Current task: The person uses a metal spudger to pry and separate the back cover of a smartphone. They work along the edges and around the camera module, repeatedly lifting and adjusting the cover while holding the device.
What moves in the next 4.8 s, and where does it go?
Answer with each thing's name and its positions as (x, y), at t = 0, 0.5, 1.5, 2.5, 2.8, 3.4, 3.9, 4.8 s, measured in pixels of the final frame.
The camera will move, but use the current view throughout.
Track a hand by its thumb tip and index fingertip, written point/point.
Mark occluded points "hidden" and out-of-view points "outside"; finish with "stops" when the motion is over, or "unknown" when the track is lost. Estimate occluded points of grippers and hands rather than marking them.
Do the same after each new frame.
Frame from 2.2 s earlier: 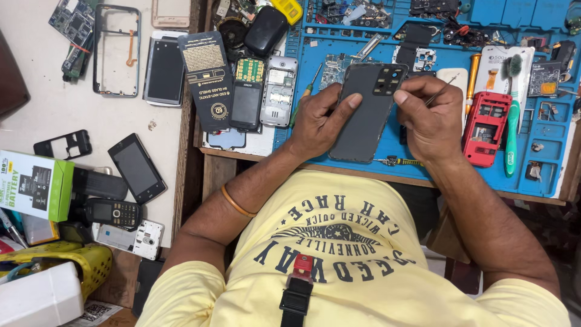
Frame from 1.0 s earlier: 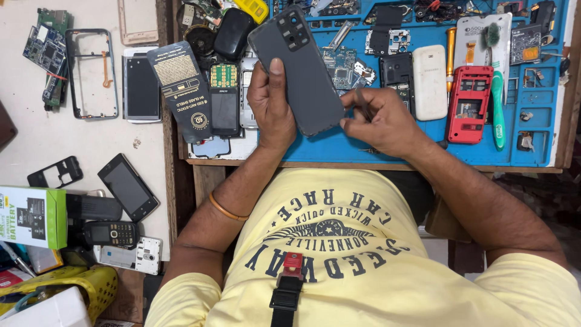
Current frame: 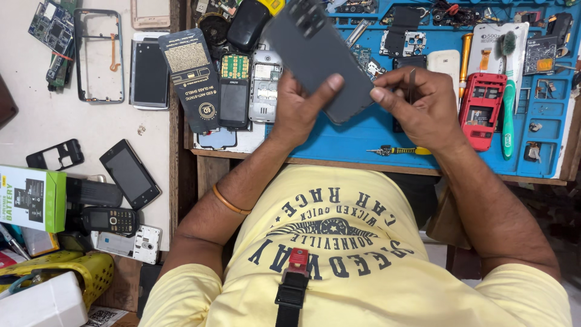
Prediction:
dark grey smartphone: (320, 57) (312, 71) (311, 82) (317, 96) (319, 101) (321, 106) (323, 117) (297, 65)
metal spudger: (411, 86) (405, 82) (407, 79) (410, 83) (408, 80) (408, 80) (399, 85) (417, 88)
left hand: (333, 81)/(328, 62) (342, 91)/(345, 85) (343, 93)/(351, 90) (353, 98)/(361, 90) (354, 98)/(361, 95) (354, 102)/(354, 89) (356, 104)/(354, 91) (327, 76)/(333, 72)
right hand: (375, 96)/(375, 88) (386, 91)/(374, 83) (379, 91)/(377, 85) (377, 85)/(375, 85) (377, 80)/(373, 81) (377, 80)/(374, 80) (377, 80)/(383, 84) (392, 76)/(392, 90)

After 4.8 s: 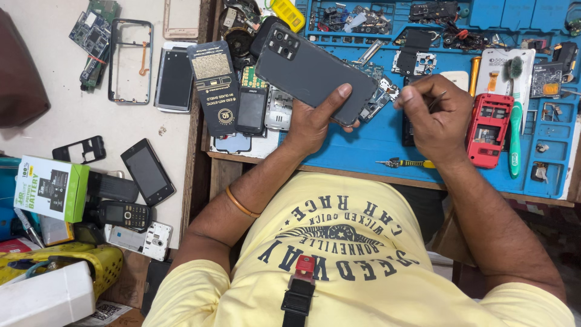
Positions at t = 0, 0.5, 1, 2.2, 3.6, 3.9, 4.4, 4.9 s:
dark grey smartphone: (316, 74) (323, 83) (329, 108) (325, 87) (329, 71) (340, 76) (361, 86) (354, 81)
metal spudger: (432, 102) (418, 104) (416, 106) (414, 104) (395, 116) (410, 103) (410, 107) (416, 105)
left hand: (345, 86)/(350, 83) (355, 99)/(365, 97) (363, 111)/(369, 104) (358, 105)/(366, 104) (343, 89)/(344, 84) (355, 101)/(354, 88) (366, 119)/(366, 99) (365, 113)/(364, 96)
right hand: (408, 89)/(407, 103) (385, 105)/(386, 104) (390, 103)/(387, 106) (392, 97)/(390, 99) (375, 119)/(366, 123) (389, 101)/(381, 96) (388, 101)/(390, 101) (388, 104)/(387, 100)

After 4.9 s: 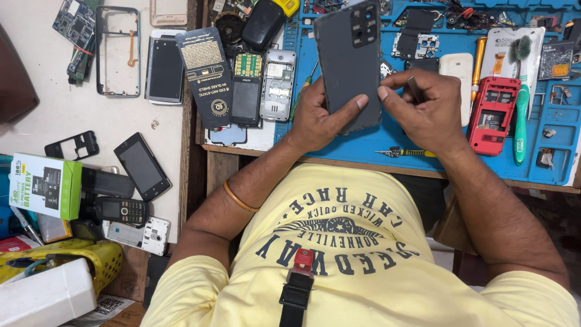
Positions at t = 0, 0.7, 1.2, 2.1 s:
dark grey smartphone: (350, 66) (349, 63) (387, 53) (373, 61)
metal spudger: (415, 91) (428, 85) (440, 78) (421, 76)
left hand: (361, 101)/(360, 82) (360, 98)/(361, 81) (349, 78)/(358, 75) (342, 63)/(354, 64)
right hand: (385, 90)/(385, 86) (404, 77)/(407, 95) (403, 72)/(406, 72) (387, 85)/(385, 73)

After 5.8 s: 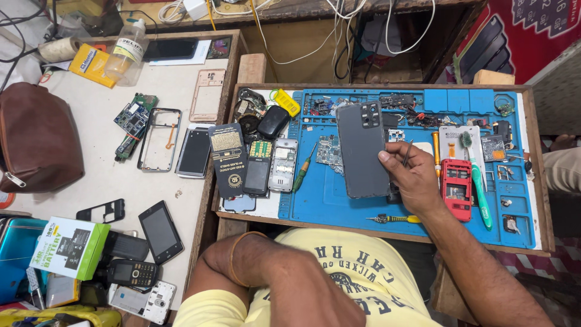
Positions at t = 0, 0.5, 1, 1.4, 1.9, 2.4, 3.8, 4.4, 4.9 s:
dark grey smartphone: (363, 150) (364, 151) (365, 151) (364, 151) (364, 171) (367, 173) (368, 180) (365, 183) (365, 183)
metal spudger: (406, 156) hidden hidden hidden (410, 160) (419, 157) hidden hidden hidden
left hand: outside/(318, 319) outside/(449, 316) outside/(396, 313) (340, 139)/(330, 115) (343, 151)/(350, 144) (347, 150)/(353, 152) (351, 156)/(351, 158) (353, 160)/(348, 154) (350, 159)/(346, 153)
right hand: (384, 157)/(379, 151) (382, 157)/(379, 152) (385, 154)/(379, 149) (385, 155)/(380, 152) (382, 158)/(385, 159) (388, 152)/(393, 154) (370, 169)/(369, 160) (367, 171)/(372, 166) (367, 173)/(371, 166)

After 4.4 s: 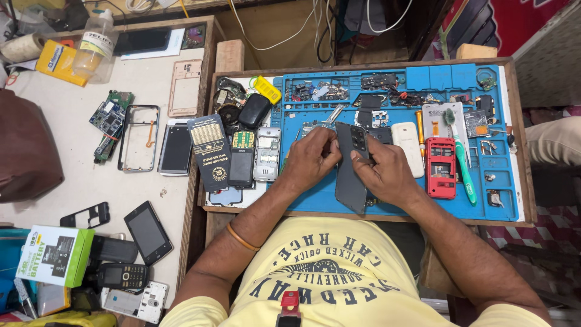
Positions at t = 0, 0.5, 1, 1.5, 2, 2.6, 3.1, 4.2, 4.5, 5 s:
dark grey smartphone: (351, 168) (352, 168) (378, 138) (360, 148) (350, 155) (349, 161) (346, 164) (360, 160) (357, 156) (345, 147)
left hand: (338, 144)/(332, 139) (336, 144)/(330, 138) (324, 138)/(321, 142) (326, 134)/(331, 133) (327, 135)/(337, 132) (329, 136)/(331, 139) (331, 144)/(323, 143) (313, 127)/(317, 132) (318, 128)/(318, 144) (319, 128)/(331, 124)
right hand: (353, 155)/(358, 150) (353, 158)/(357, 150) (387, 129)/(383, 124) (366, 140)/(360, 133) (356, 146)/(350, 138) (349, 151)/(346, 143) (349, 153)/(347, 145) (361, 147)/(355, 138) stops

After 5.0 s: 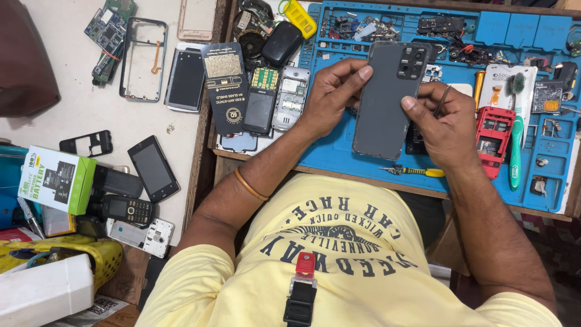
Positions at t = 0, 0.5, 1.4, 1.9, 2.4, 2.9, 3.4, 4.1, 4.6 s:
dark grey smartphone: (390, 100) (391, 109) (387, 123) (394, 120) (395, 117) (394, 119) (394, 114) (395, 108) (395, 104)
metal spudger: (440, 104) (440, 103) (483, 116) (426, 101) (411, 106) (410, 108) (410, 104) (418, 100) (436, 90)
left hand: (364, 72)/(378, 69) (360, 66)/(368, 67) (377, 85)/(389, 85) (381, 87)/(395, 77) (380, 85)/(394, 72) (381, 86)/(395, 72) (379, 85)/(392, 63) (379, 86)/(389, 60) (373, 79)/(384, 57)
right hand: (408, 100)/(405, 93) (407, 103)/(403, 99) (532, 96)/(471, 97) (409, 97)/(414, 83) (398, 104)/(399, 92) (399, 101)/(400, 90) (394, 102)/(395, 92) (402, 95)/(404, 86) (421, 84)/(424, 75)

